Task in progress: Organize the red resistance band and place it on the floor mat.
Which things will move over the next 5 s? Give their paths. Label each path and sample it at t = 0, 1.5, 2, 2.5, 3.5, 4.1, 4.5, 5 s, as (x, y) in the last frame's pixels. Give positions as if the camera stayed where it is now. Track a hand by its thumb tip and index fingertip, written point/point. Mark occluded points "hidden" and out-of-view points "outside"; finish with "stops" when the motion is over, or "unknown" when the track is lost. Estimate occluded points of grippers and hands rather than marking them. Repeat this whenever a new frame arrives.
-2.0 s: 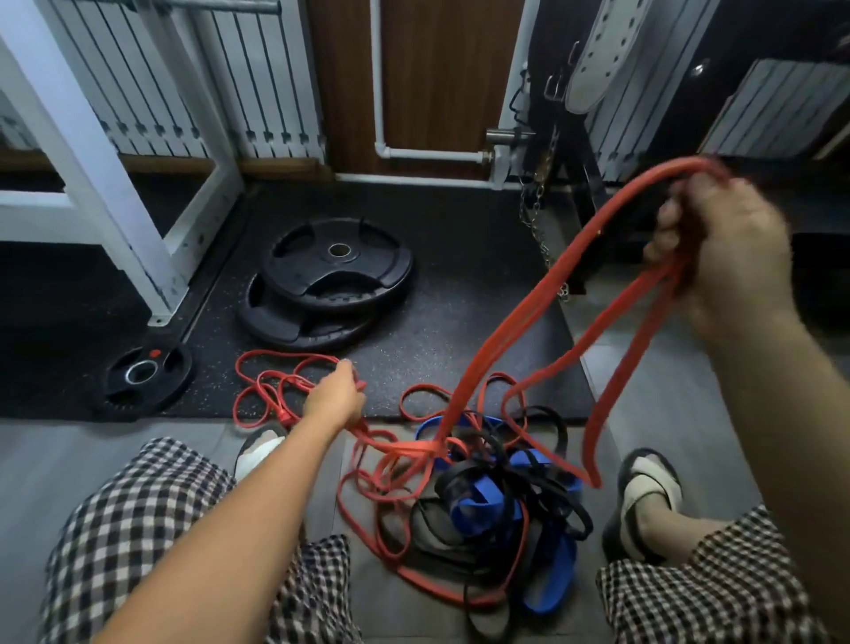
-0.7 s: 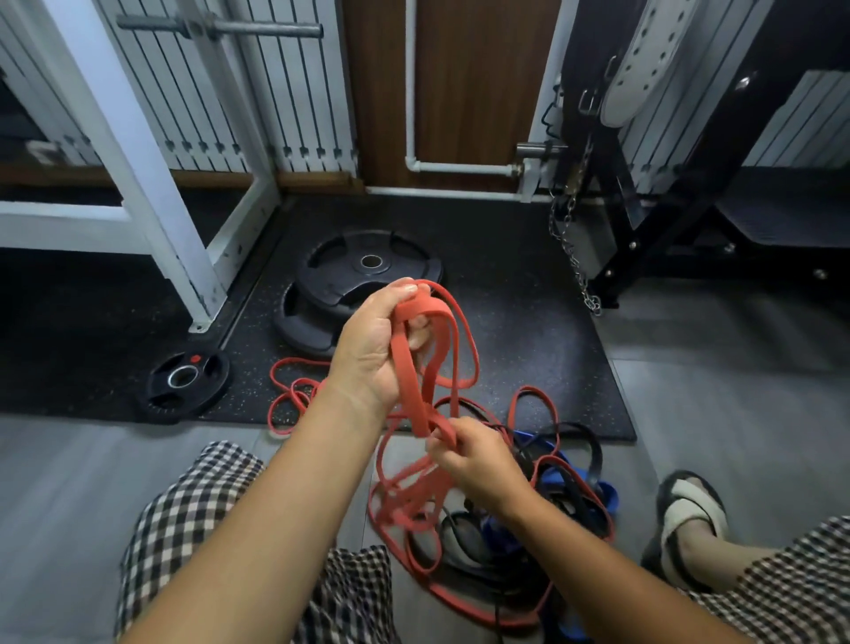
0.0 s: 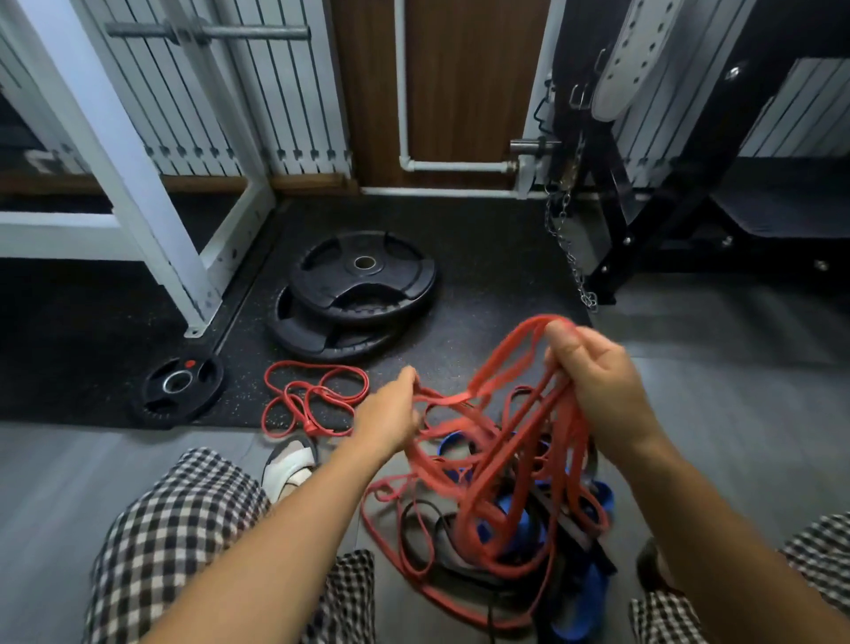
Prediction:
red resistance band: (525, 418) (184, 198) (338, 404) (348, 410) stops
red resistance band: (438, 458) (505, 415) (483, 418) (495, 398) (251, 260) (314, 367) (302, 371) (302, 371)
left hand: (406, 407)/(411, 389) (127, 56)/(120, 37) (305, 366)/(263, 344) (515, 434)/(495, 375) (253, 221)/(265, 211) (305, 371)/(281, 357) (404, 381)/(402, 358) (431, 420)/(426, 397)
right hand: (551, 320)/(549, 358) (480, 389)/(485, 392) (453, 382)/(462, 395) (467, 353)/(465, 367) (482, 400)/(480, 398) (476, 422)/(478, 416) (526, 444)/(528, 442) (465, 469)/(458, 458)

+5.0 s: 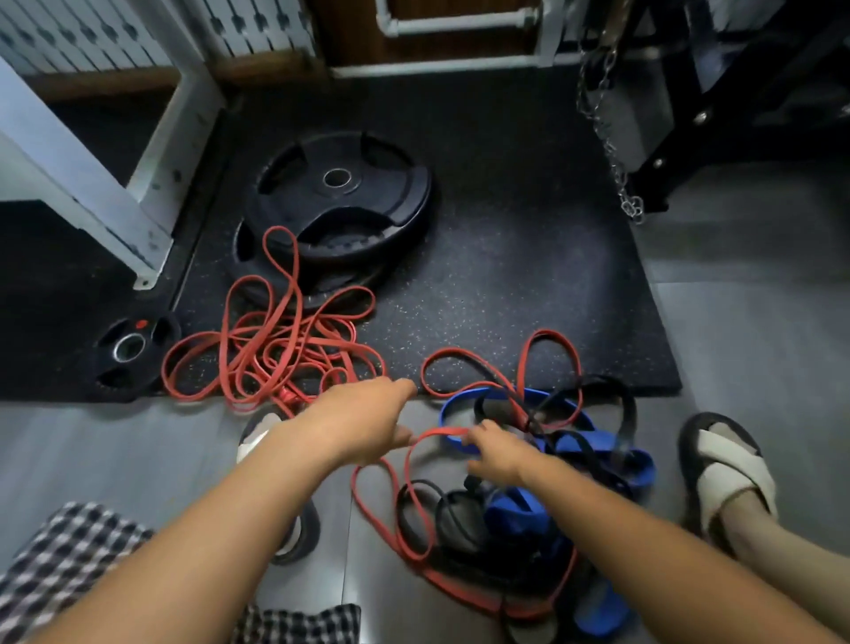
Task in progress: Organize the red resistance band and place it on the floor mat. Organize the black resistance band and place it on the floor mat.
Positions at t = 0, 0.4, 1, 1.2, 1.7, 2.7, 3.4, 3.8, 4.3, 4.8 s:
red resistance band: (432, 458) (457, 464) (591, 414) (653, 388) (619, 362) (576, 361) (291, 328) (258, 356) stops
black resistance band: (591, 445) (591, 445) (591, 445) (591, 445) (591, 445) (591, 445) (591, 445) (599, 463) (592, 471) (597, 460)
left hand: (413, 429)/(408, 390) (403, 426)/(404, 383) (610, 527)/(618, 499) (514, 474)/(508, 513) unknown
right hand: (469, 460)/(461, 441) (447, 472)/(445, 467) unknown

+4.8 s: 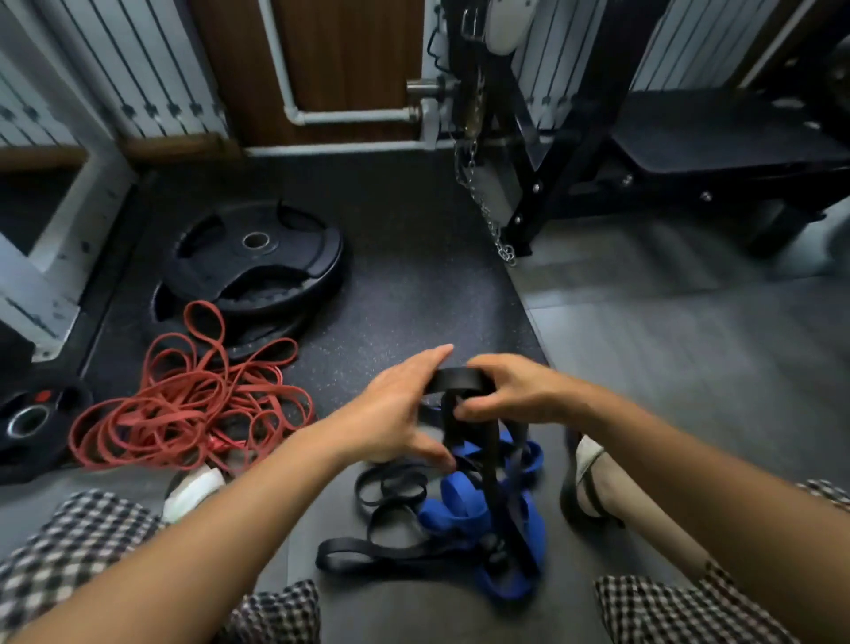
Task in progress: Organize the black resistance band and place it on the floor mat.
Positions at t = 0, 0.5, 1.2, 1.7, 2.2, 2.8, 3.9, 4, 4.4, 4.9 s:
black resistance band: (471, 418) (432, 332) (482, 191) (451, 270) (448, 340) stops
black resistance band: (396, 524) (396, 524) (396, 524) (396, 524) (396, 524) (396, 524) (405, 478) (424, 455) (454, 345) (464, 383)
left hand: (452, 463)/(455, 347) (416, 375)/(421, 358) (400, 351)/(389, 332) (420, 392)/(417, 382) (412, 419)/(404, 404) (405, 426)/(396, 411) (392, 449)/(381, 401) (410, 479)/(406, 391) (481, 436)/(473, 380) (451, 310)/(457, 305)
right hand: (454, 412)/(466, 400) (473, 234)/(472, 231) (503, 214)/(503, 188) (462, 214)/(472, 197) (485, 464)/(486, 466) (459, 522)/(463, 488) (433, 515)/(421, 511) (441, 478)/(427, 466) (397, 231)/(444, 216) (473, 393)/(451, 352)

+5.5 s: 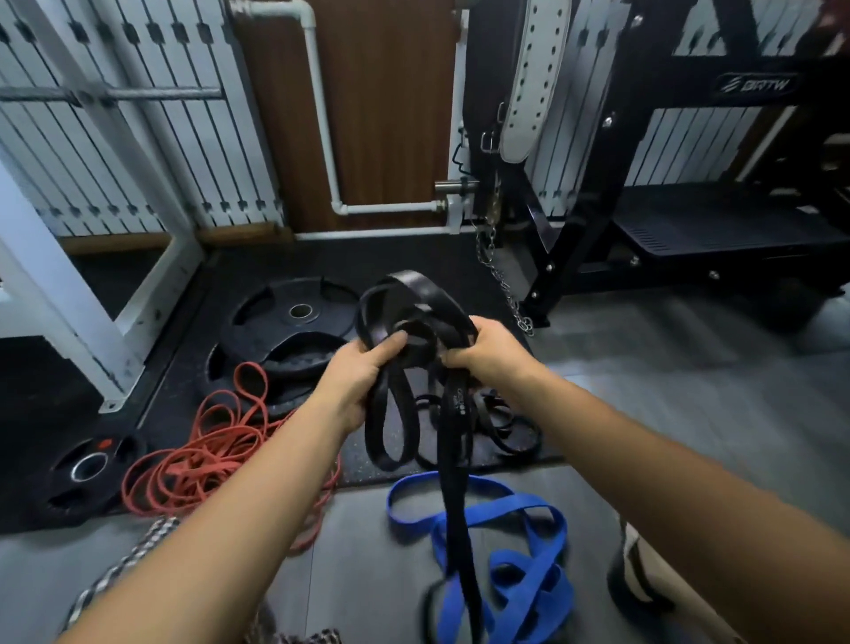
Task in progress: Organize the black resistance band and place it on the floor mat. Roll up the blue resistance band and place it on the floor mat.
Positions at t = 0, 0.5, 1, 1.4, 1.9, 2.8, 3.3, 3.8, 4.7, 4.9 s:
black resistance band: (425, 359) (462, 307) (456, 384) (456, 384) (456, 384) hidden hidden hidden hidden hidden
blue resistance band: (505, 551) (505, 551) (505, 551) (505, 551) (489, 553) (513, 470) (536, 465) (525, 415) (468, 404) (470, 399)
left hand: (405, 334)/(410, 334) (447, 322)/(411, 322) (402, 440)/(393, 421) (408, 482)/(402, 446) (396, 491)/(395, 454) (536, 368)/(537, 295) (566, 360)/(572, 293) (555, 348)/(540, 285) (450, 380)/(450, 379) (455, 375)/(449, 379)
right hand: (441, 363)/(437, 348) (476, 322)/(490, 288) (509, 546)/(512, 543) outside (511, 582)/(513, 573) (537, 282)/(512, 249) (592, 298)/(569, 246) (512, 340)/(488, 310) (463, 396)/(456, 374) (456, 394)/(455, 372)

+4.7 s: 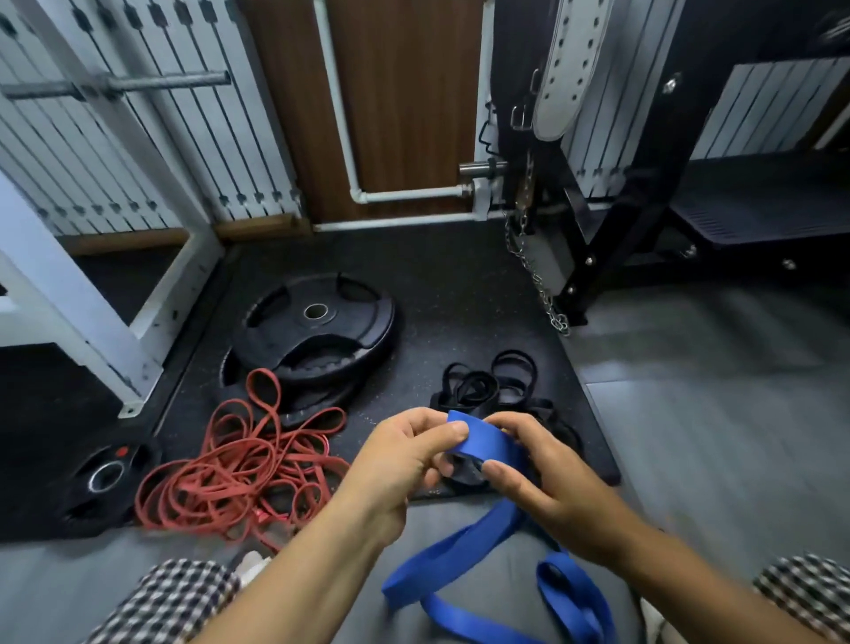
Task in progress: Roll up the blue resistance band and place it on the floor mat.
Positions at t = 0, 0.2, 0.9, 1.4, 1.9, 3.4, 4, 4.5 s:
blue resistance band: (489, 458) (492, 451) (505, 446) (496, 462) (488, 433) (491, 422) (508, 427) (478, 396)
left hand: (466, 431)/(466, 434) (472, 425)/(464, 434) (484, 431)/(482, 411) (485, 490)/(494, 452) (488, 451)/(485, 421) (468, 425)/(477, 410) (500, 460)/(497, 425) (473, 416)/(476, 389)
right hand: (481, 467)/(473, 428) (472, 460)/(472, 422) (487, 453)/(478, 431) (481, 462)/(469, 425) (491, 437)/(480, 410) (481, 427)/(477, 397) (494, 450)/(500, 397) (470, 429)/(469, 390)

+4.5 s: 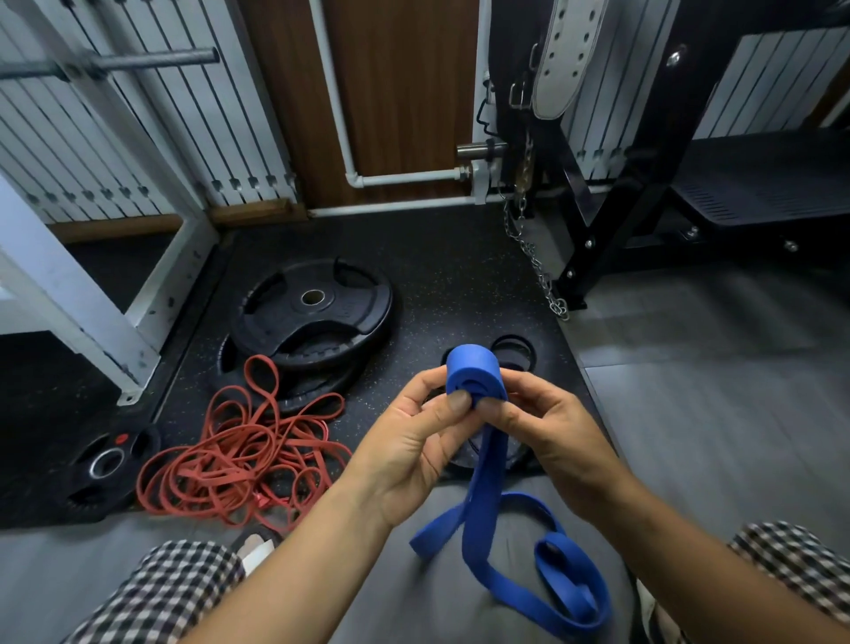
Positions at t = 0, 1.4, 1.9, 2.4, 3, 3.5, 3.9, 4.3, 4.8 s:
blue resistance band: (475, 378) (486, 410) (475, 369) (477, 410) (480, 375) (479, 411) (480, 379) (479, 371) (483, 411)
left hand: (470, 397)/(473, 370) (479, 434)/(490, 384) (458, 376)/(464, 337) (463, 420)/(470, 361) (453, 379)/(466, 352) (469, 420)/(479, 378) (463, 390)/(459, 346) (455, 381)/(460, 351) (476, 423)/(476, 382)
right hand: (468, 411)/(466, 372) (475, 432)/(469, 397) (466, 406)/(473, 363) (479, 428)/(475, 395) (491, 400)/(483, 359) (482, 424)/(470, 381) (482, 402)/(486, 356) (498, 398)/(489, 353) (483, 429)/(483, 377)

